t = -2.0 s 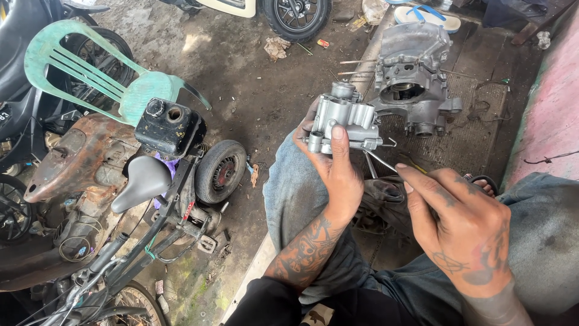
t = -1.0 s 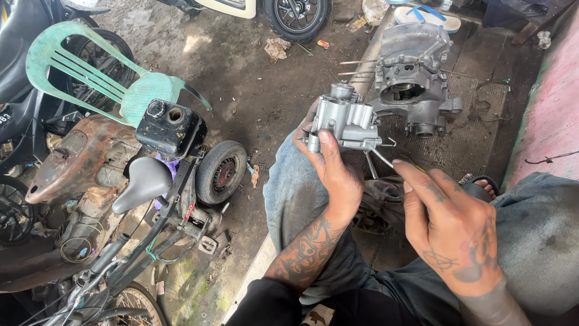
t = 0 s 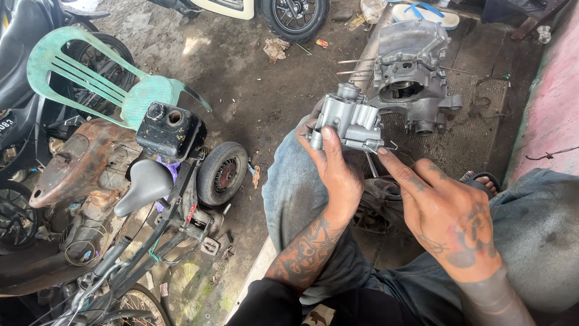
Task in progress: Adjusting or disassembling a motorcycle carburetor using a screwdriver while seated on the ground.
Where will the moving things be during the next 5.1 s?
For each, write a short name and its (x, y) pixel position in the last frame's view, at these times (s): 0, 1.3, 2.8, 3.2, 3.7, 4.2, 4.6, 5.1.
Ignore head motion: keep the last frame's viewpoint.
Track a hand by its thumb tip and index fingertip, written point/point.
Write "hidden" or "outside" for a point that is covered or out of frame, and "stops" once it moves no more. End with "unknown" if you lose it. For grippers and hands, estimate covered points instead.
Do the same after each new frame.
left hand: (325, 134)/(325, 120) (332, 130)/(330, 123) (335, 130)/(332, 122) (336, 130)/(333, 121) (337, 130)/(336, 122) (339, 130)/(337, 122) stops
right hand: (409, 183)/(385, 148) (416, 179)/(391, 150) (420, 169)/(406, 152) (422, 170)/(408, 153) (421, 168)/(407, 154) (424, 170)/(410, 155) (424, 170)/(409, 155) (425, 175)/(409, 159)

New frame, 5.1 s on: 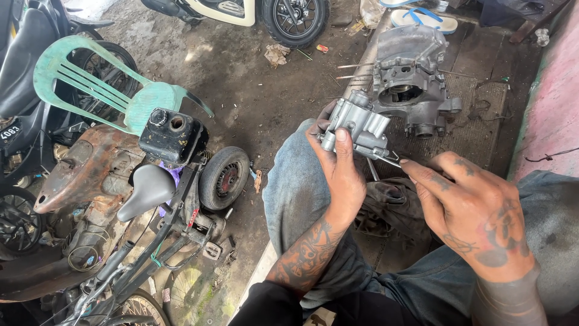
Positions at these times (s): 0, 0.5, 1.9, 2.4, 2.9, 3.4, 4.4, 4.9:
silver carburetor: (359, 127) (361, 128) (361, 128) (361, 129) (360, 128) (360, 129) (371, 137) (375, 140)
thin metal screwdriver: (394, 164) (397, 162) (397, 163) (398, 164) (397, 163) (397, 164) (410, 157) (430, 147)
left hand: (341, 135)/(337, 127) (342, 134)/(338, 126) (341, 135)/(339, 128) (340, 134)/(339, 127) (340, 134)/(338, 125) (341, 136)/(340, 130) (346, 139)/(351, 126) (358, 150)/(356, 132)
right hand: (424, 178)/(408, 162) (428, 174)/(411, 158) (425, 173)/(412, 160) (426, 174)/(412, 161) (425, 171)/(411, 159) (426, 176)/(412, 163) (440, 167)/(428, 153) (466, 161)/(453, 142)

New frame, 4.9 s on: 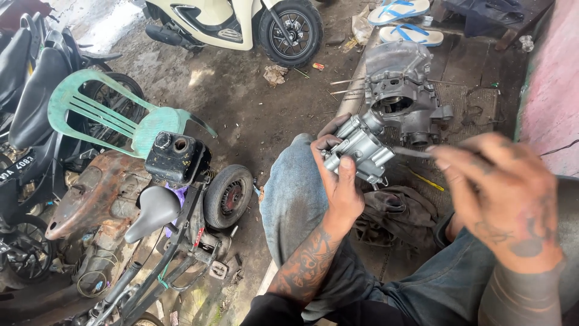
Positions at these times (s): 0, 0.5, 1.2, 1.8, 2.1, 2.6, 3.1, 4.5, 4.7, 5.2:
silver carburetor: (362, 149) (360, 149) (361, 149) (360, 149) (363, 151) (352, 153) (342, 168) (370, 200) (374, 205) (367, 211)
thin metal screwdriver: (415, 153) (404, 152) (405, 152) (418, 137) (430, 124) (414, 144) (412, 161) (402, 196) (393, 204) (396, 206)
left hand: (346, 159)/(344, 143) (338, 152)/(340, 141) (339, 152)/(342, 141) (334, 152)/(340, 136) (328, 148)/(340, 137) (308, 142)/(332, 129) (306, 145)/(335, 135) (381, 203)/(362, 193) (383, 211)/(368, 198) (378, 225)/(370, 205)
right hand: (451, 164)/(436, 147) (428, 159)/(416, 146) (432, 161)/(419, 147) (448, 147)/(437, 135) (456, 139)/(450, 122) (435, 157)/(433, 145) (424, 164)/(426, 159) (402, 204)/(402, 204) (391, 206)/(396, 205) (393, 152)/(405, 142)

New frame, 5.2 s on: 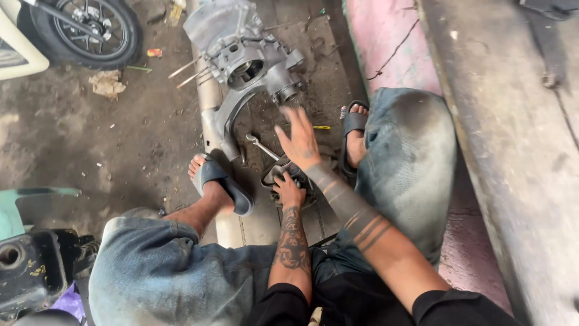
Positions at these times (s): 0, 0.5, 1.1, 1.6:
silver carburetor: (288, 181) (296, 176) (297, 186) (304, 199)
left hand: (303, 188)/(287, 174) (307, 188)/(295, 169) (312, 182)/(289, 160) (337, 157)/(323, 139)
right hand: (279, 127)/(284, 111) (486, 27)/(513, 11) outside outside

